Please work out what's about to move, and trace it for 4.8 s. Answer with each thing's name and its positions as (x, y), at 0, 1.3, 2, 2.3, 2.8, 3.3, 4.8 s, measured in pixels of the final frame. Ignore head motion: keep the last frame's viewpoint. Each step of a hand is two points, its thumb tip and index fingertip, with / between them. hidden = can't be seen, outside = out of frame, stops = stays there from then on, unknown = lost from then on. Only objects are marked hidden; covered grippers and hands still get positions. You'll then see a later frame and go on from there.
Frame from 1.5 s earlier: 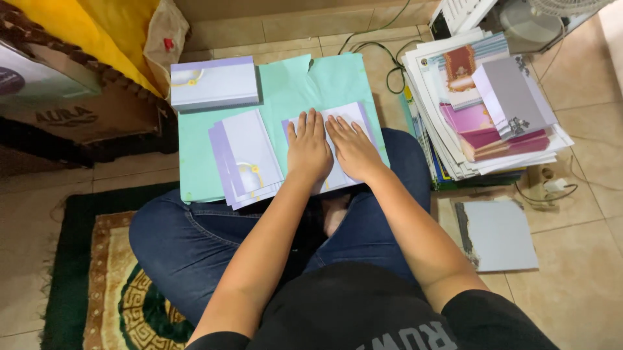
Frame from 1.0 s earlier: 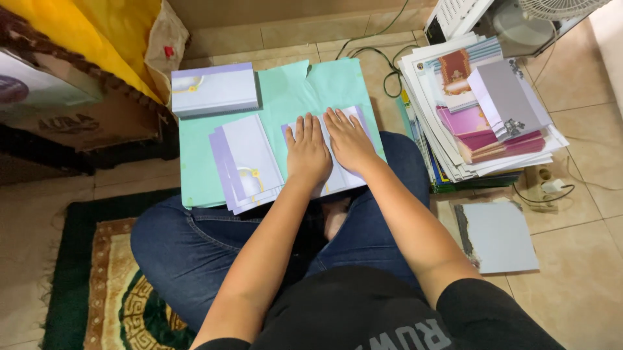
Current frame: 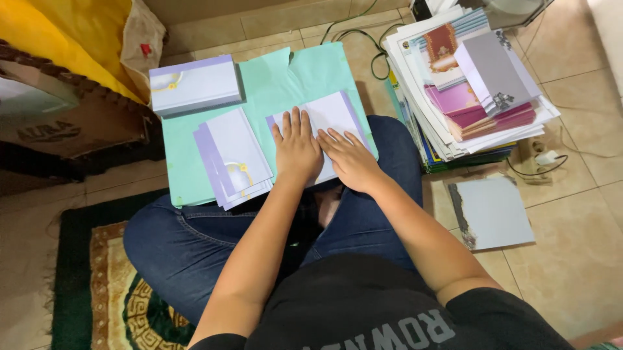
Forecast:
lavender and white invitation card: (300, 148) (299, 146) (297, 148) (299, 149) (298, 148) (301, 157) (226, 159)
left hand: (312, 137)/(303, 114) (310, 127)/(304, 106) (309, 125)/(303, 105) (315, 139)/(306, 116) (317, 148)/(310, 125) (305, 191)/(326, 165) (333, 183)/(332, 144)
right hand: (334, 158)/(315, 138) (327, 148)/(316, 125) (326, 145)/(316, 122) (327, 150)/(318, 127) (329, 137)/(311, 123) (330, 136)/(317, 123) (353, 134)/(359, 115)

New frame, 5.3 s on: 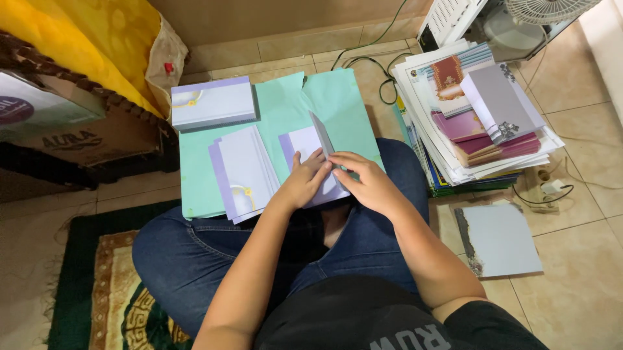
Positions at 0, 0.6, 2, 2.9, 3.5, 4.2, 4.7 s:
stack of unfolded lavender and white cards: (324, 165) (340, 153) (330, 160) stops
left hand: (331, 162)/(338, 162) (335, 165)/(335, 165) (322, 154)/(318, 134) (322, 152)/(319, 132) (322, 151)/(314, 130) (325, 164)/(316, 141) (343, 193)/(342, 167)
right hand: (336, 169)/(326, 158) (356, 159)/(347, 144) (339, 174)/(326, 158) (335, 159)/(324, 136) (337, 167)/(328, 146) (341, 169)/(324, 149) (340, 136)/(326, 121)

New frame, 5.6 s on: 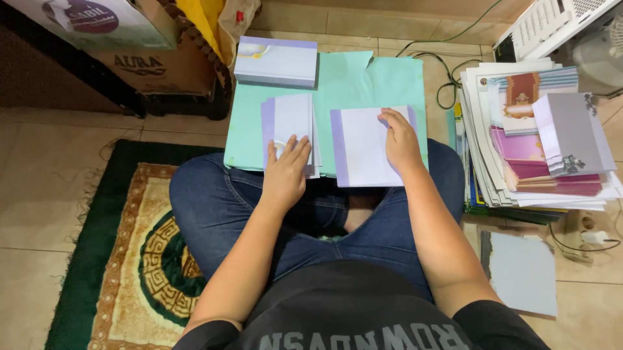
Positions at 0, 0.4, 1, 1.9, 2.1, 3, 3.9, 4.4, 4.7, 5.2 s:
lavender and white invitation card: (372, 147) (372, 147) (383, 149) (387, 131) (392, 134) (377, 142) (372, 137) (370, 132) (376, 135) (385, 144)
stack of unfolded lavender and white cards: (374, 148) (374, 148) (384, 150) (389, 131) (393, 135) (379, 143) (374, 137) (372, 133) (378, 136) (388, 145)
left hand: (301, 169)/(311, 144) (368, 175)/(369, 143) (363, 184)/(392, 162) (356, 139)/(352, 128) (348, 135)/(350, 133) (354, 141)/(348, 130) (347, 143)/(339, 120) (345, 141)/(337, 121) (350, 142)/(339, 122) (370, 140)/(361, 111)
right hand: (394, 127)/(379, 118) (391, 126)/(379, 118) (411, 141)/(426, 130) (411, 151)/(410, 142) (415, 144)/(415, 133) (418, 142)/(411, 141) (414, 140)/(411, 144) (414, 139)/(408, 139) (422, 139)/(417, 139) (421, 153)/(422, 148)

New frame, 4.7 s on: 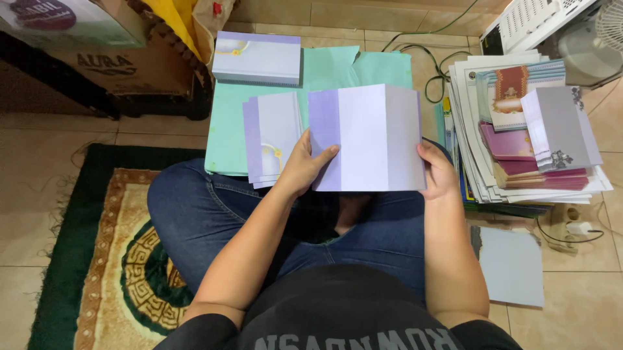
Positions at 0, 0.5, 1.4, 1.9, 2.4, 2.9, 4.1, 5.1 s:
lavender and white invitation card: (365, 138) (375, 146) (367, 149) (356, 151) stops
stack of unfolded lavender and white cards: (367, 139) (378, 147) stops
left hand: (338, 146)/(326, 124) (359, 143)/(349, 113) (379, 159)/(379, 137) (372, 147)/(376, 127) (375, 148)/(379, 126) (375, 140)/(377, 117) (376, 140)/(374, 115) (373, 136)/(373, 113)
right hand: (412, 142)/(408, 142) (412, 153)/(412, 148) (397, 154)/(389, 138) (383, 162)/(378, 143) (385, 160)/(380, 134) (384, 147)/(382, 122) (387, 171)/(385, 146) (384, 146)/(375, 120)

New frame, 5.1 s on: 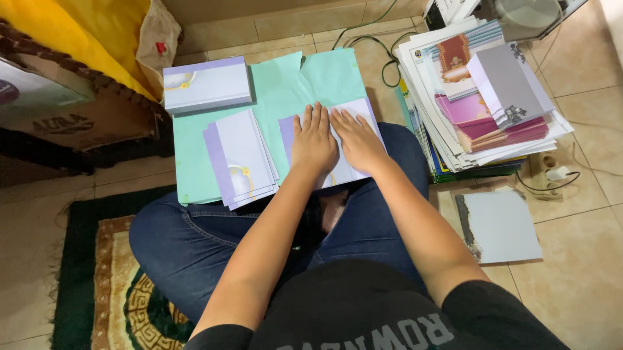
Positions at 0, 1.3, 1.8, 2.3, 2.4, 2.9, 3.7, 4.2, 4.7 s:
lavender and white invitation card: (319, 150) (318, 150) (317, 150) (318, 150) (317, 150) (323, 150) (320, 153) (237, 155) (238, 166)
left hand: (329, 132)/(325, 110) (330, 129)/(327, 108) (333, 129)/(329, 108) (328, 129)/(322, 109) (327, 129)/(321, 109) (338, 146)/(340, 122) (337, 196)/(347, 174) (257, 198)/(268, 170) (325, 181)/(327, 160)
right hand: (344, 140)/(329, 117) (351, 167)/(343, 143) (342, 137)/(334, 113) (345, 143)/(330, 121) (341, 132)/(325, 110) (353, 159)/(345, 137) (353, 163)/(343, 144) (348, 164)/(342, 147) (347, 159)/(346, 148)

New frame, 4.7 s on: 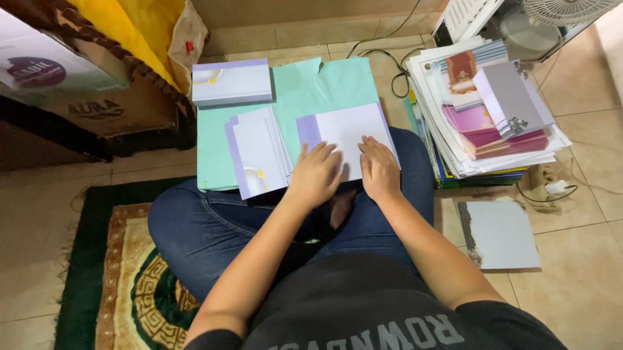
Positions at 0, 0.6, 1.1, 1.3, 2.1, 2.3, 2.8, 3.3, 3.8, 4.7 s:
lavender and white invitation card: (347, 144) (345, 144) (338, 144) (338, 145) (330, 148) stops
left hand: (338, 174)/(341, 154) (356, 162)/(353, 136) (355, 148)/(352, 142) (356, 147)/(353, 144) (348, 151)/(347, 132) (347, 140)/(349, 119) (345, 132)/(342, 112) (343, 131)/(339, 110) (341, 123)/(334, 104) (343, 126)/(340, 108)
right hand: (360, 154)/(359, 145) (377, 155)/(392, 140) (361, 159)/(353, 147) (365, 160)/(355, 149) (360, 162)/(349, 141) (364, 172)/(351, 150) (357, 149)/(348, 127) (351, 132)/(343, 111) (361, 161)/(353, 138) (354, 138)/(341, 117)

